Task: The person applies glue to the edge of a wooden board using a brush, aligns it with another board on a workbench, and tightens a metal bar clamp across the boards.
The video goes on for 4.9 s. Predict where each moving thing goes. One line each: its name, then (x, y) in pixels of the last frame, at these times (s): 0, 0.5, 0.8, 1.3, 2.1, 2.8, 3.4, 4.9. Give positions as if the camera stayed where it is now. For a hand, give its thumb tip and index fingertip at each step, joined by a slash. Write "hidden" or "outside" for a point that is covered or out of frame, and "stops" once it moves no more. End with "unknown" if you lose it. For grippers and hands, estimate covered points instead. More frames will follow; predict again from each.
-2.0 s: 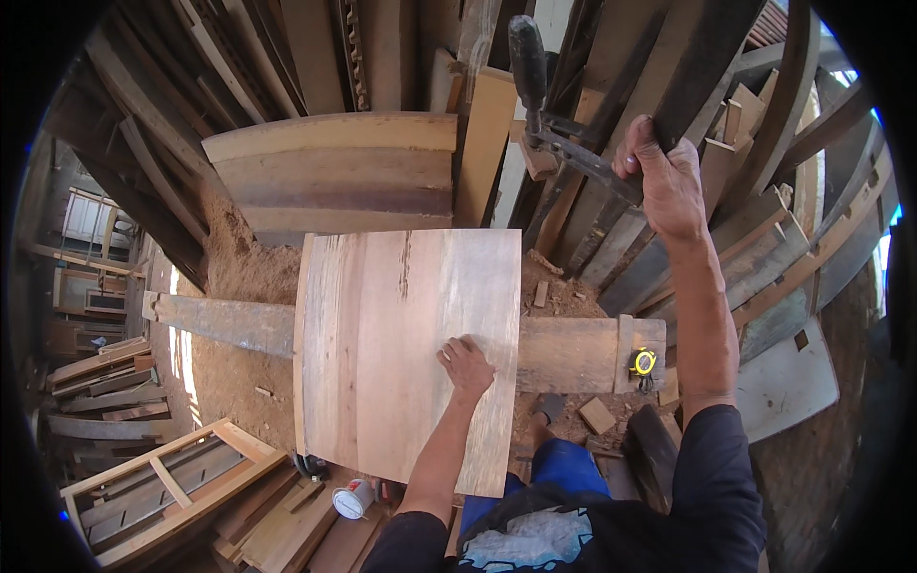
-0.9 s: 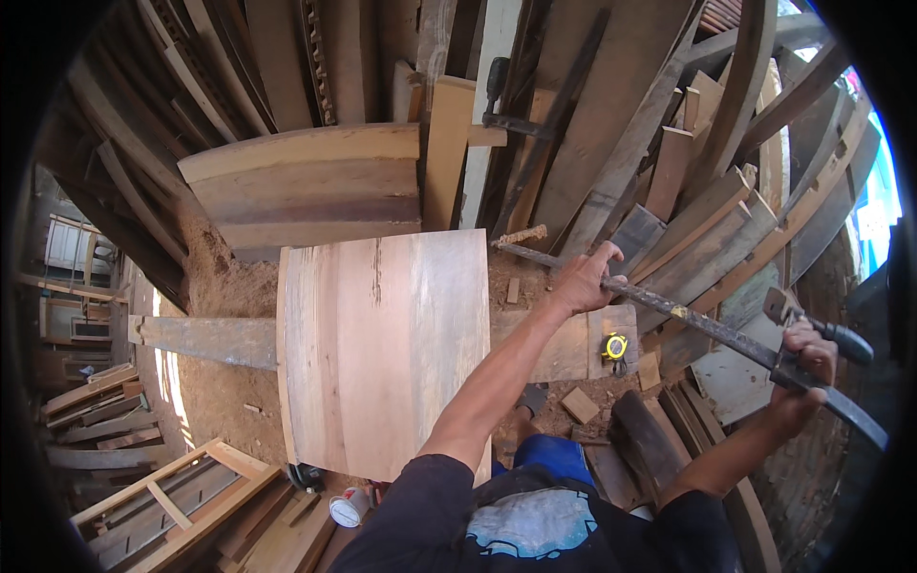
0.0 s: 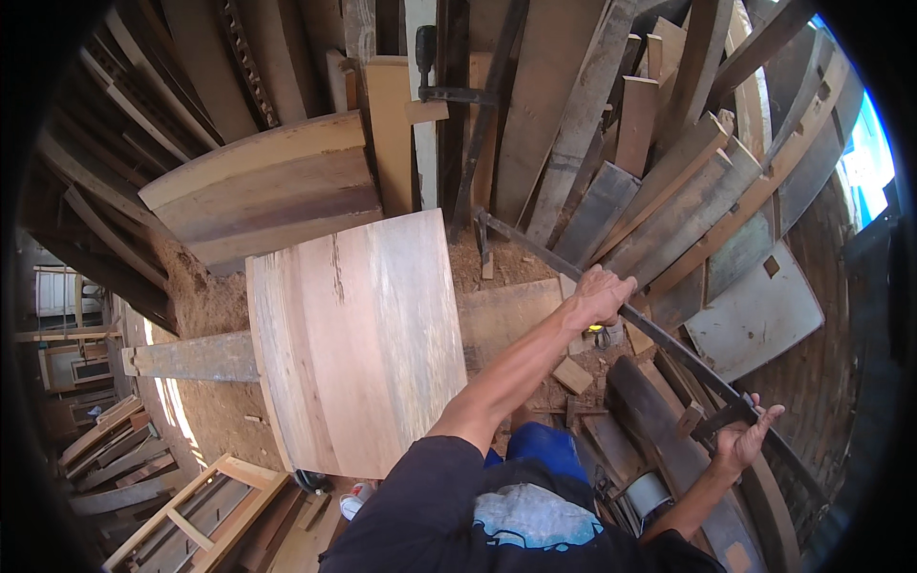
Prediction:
long metal bar clamp: (659, 337) (631, 308) (617, 291) (460, 316) (402, 385) (404, 382) (372, 385) (392, 383)
left hand: (611, 307)/(621, 295) (624, 296)/(627, 293) (612, 285)/(619, 280) (496, 333)/(500, 323) (373, 397)/(377, 387) (372, 391)/(370, 380) (267, 411)/(271, 409) (270, 402)/(277, 404)
right hand: (779, 409)/(764, 410) (764, 422)/(751, 417) (742, 406)/(728, 397) (639, 377)/(629, 379) (526, 365)/(547, 366) (516, 364)/(540, 364) (520, 369)/(536, 355) (496, 375)/(508, 360)

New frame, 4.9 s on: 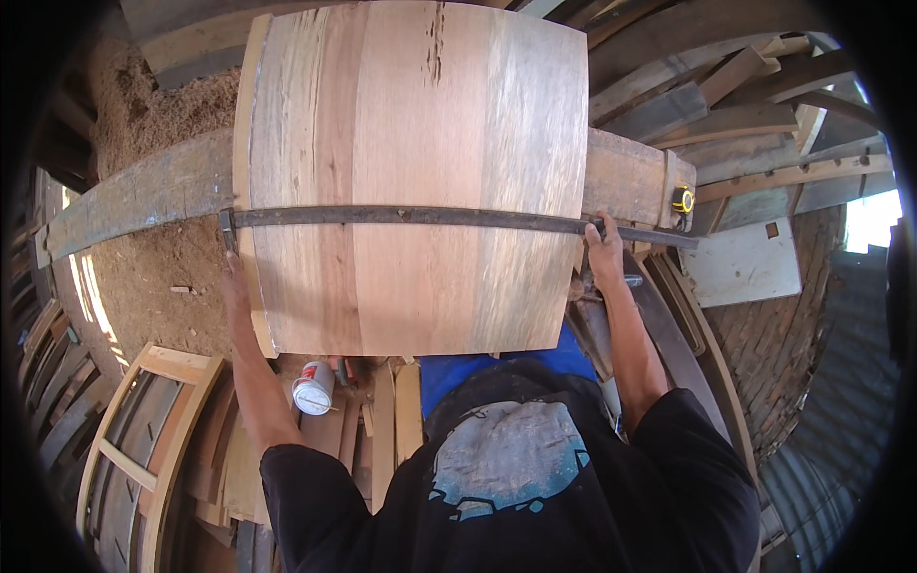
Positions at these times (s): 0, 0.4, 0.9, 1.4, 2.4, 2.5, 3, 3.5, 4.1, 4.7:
long metal bar clamp: (451, 216) (459, 216) (442, 214) (433, 215) (452, 217) (452, 217) (428, 214) (441, 214) (458, 219) (463, 220)
narrow wooden edge strip: (241, 183) (246, 179) (241, 190) (235, 202) (239, 186) (240, 188) (236, 206) (239, 199) (241, 181) (241, 177)
left hand: (230, 253)/(235, 258) (232, 249)/(241, 263) (233, 249)/(236, 257) (240, 253)/(242, 259) (253, 266)/(248, 258) (258, 266)/(253, 262) (261, 263)/(251, 254) (261, 261)/(254, 255) (251, 266)/(247, 258) (249, 267)/(245, 264)
right hand: (589, 227)/(598, 214) (608, 240)/(613, 221) (617, 290)/(610, 279) (617, 288)/(611, 273) (610, 289)/(607, 275) (601, 276)/(600, 267) (583, 249)/(582, 246) (593, 264)/(593, 251) (591, 296)/(597, 278) (603, 292)/(611, 280)

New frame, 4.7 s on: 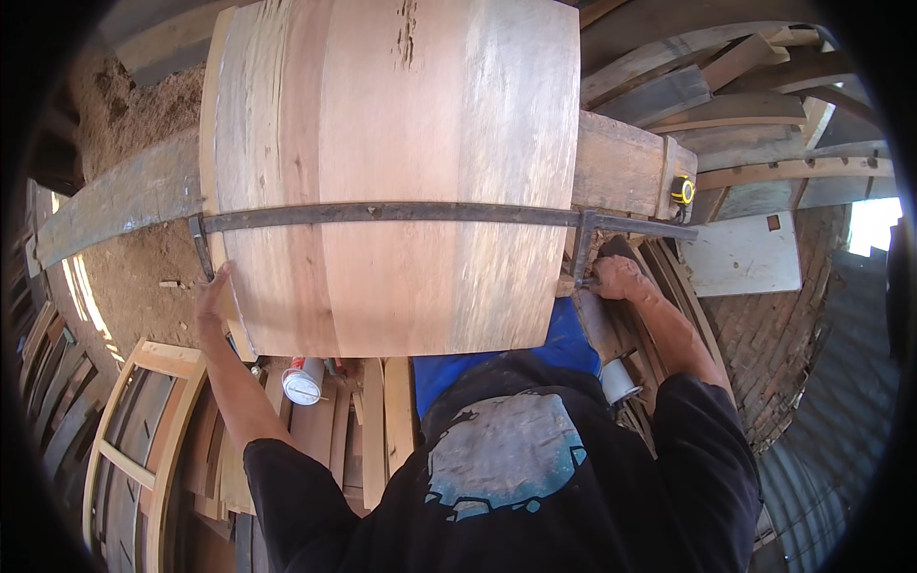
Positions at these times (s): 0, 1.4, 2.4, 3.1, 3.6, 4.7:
long metal bar clamp: (444, 212) (429, 204) (423, 201) (448, 213) (422, 204) (410, 202)
narrow wooden edge strip: (208, 179) (230, 181) (223, 191) (214, 177) (222, 191) (227, 189)
left hand: (226, 266)/(224, 262) (253, 349)/(265, 328) (255, 345)/(264, 326) (247, 342)/(258, 329) (253, 346)/(262, 329) (257, 343)/(265, 326)
right hand: (595, 288)/(604, 274) (594, 287)/(599, 265) (599, 290)/(598, 264) (591, 290)/(602, 279) (591, 285)/(595, 267) (595, 284)/(599, 256)

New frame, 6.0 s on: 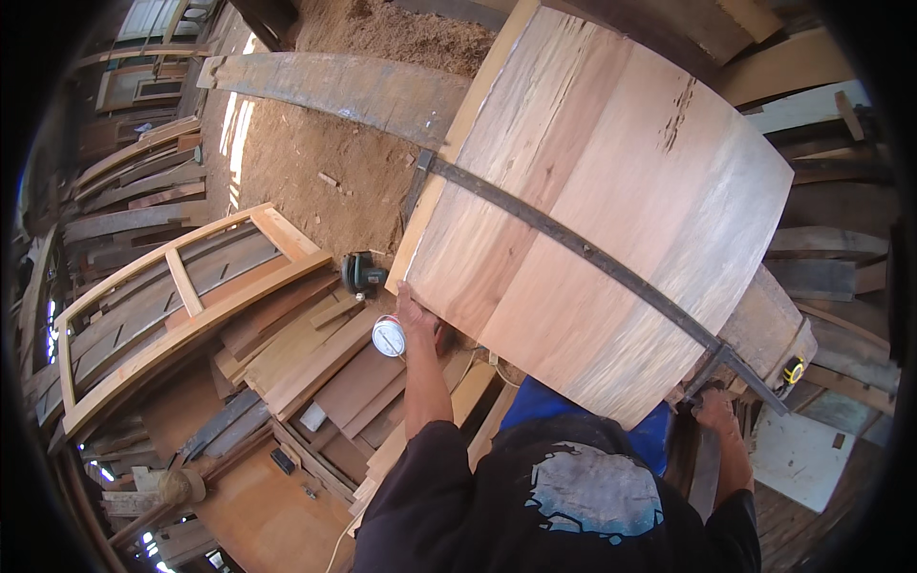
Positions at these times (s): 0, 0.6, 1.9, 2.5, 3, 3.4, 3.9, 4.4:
long metal bar clamp: (602, 259) (629, 282) (615, 270) (621, 272) (602, 259) (612, 258) (616, 263) (638, 278)
left hand: (399, 281)/(413, 272) (391, 282)/(409, 275) (397, 279)/(413, 275) (393, 287)/(403, 283) (394, 291)/(374, 289) (421, 269)/(415, 263) (415, 272)/(405, 269) (409, 271)/(403, 272)
right hand: (699, 408)/(705, 397) (693, 406)/(700, 400) (692, 410)/(701, 395) (700, 410)/(726, 392) (696, 397)/(713, 374) (705, 395)/(718, 381) (700, 400)/(710, 393) (705, 396)/(709, 387)

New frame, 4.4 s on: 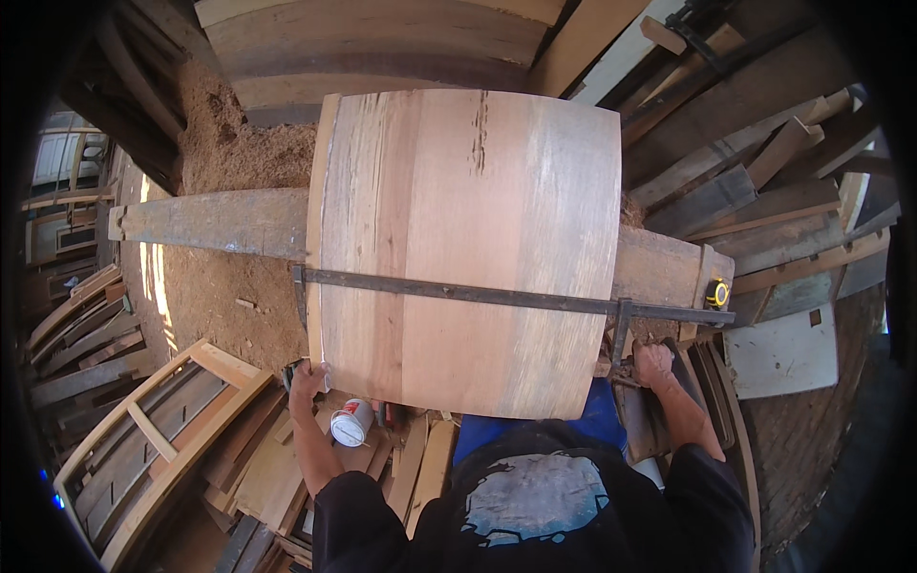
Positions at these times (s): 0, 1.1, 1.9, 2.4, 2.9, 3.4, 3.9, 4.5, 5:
long metal bar clamp: (509, 298) (480, 292) (477, 284) (499, 301) stops
narrow wooden edge strip: (314, 236) (319, 244) (325, 242) (322, 230) (322, 230) (322, 218) (321, 221) (315, 227) (305, 223)
left hand: (325, 366)/(322, 368) (326, 351)/(329, 348) (337, 354)/(336, 343) (296, 320)/(299, 320) (306, 220)/(298, 220) (345, 139)/(341, 151) (333, 126)/(339, 144) (332, 126)/(347, 137) (463, 155)/(452, 139)
right hand: (640, 364)/(641, 354) (625, 322)/(632, 325) (624, 337)/(637, 327) (663, 303)/(678, 291) (624, 260)/(633, 245) (623, 211)/(641, 204) (620, 196)/(625, 201) (617, 202)/(626, 211) (682, 125)/(699, 129)

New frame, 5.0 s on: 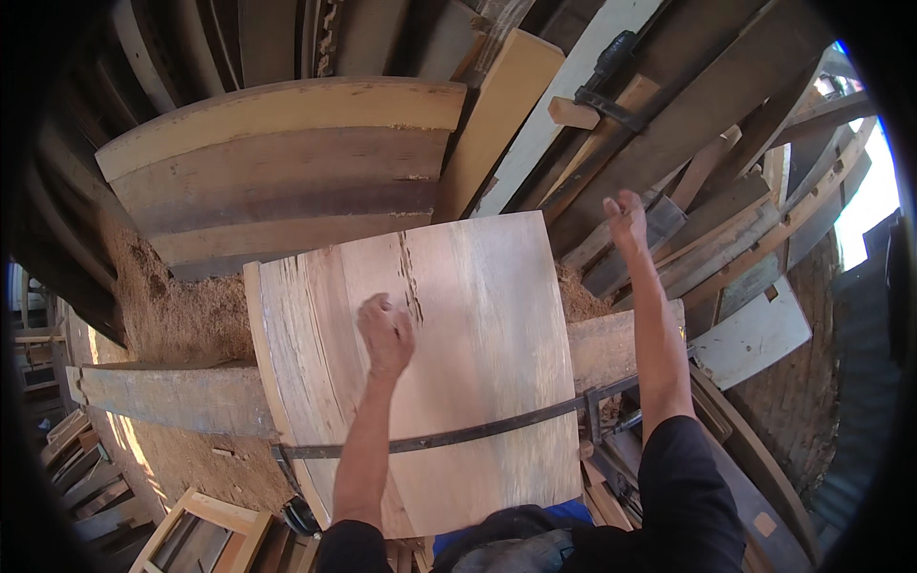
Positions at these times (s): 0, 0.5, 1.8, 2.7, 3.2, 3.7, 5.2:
metal bar clamp with wooden pad: (638, 126) (641, 131) (772, 234) (786, 374) (743, 396) (734, 393) (427, 291)
left hand: (400, 311)/(385, 297) (437, 320)/(421, 305) (436, 318)/(419, 299) (656, 329)/(647, 326) (671, 346)/(660, 344) (676, 351)/(692, 335) (390, 300)/(382, 261)
right hand: (607, 199)/(623, 194) (620, 126)/(633, 133) (727, 199)/(715, 209) (859, 394)/(854, 380) (792, 433)/(776, 443) (783, 454)/(769, 463) (562, 265)/(547, 261)

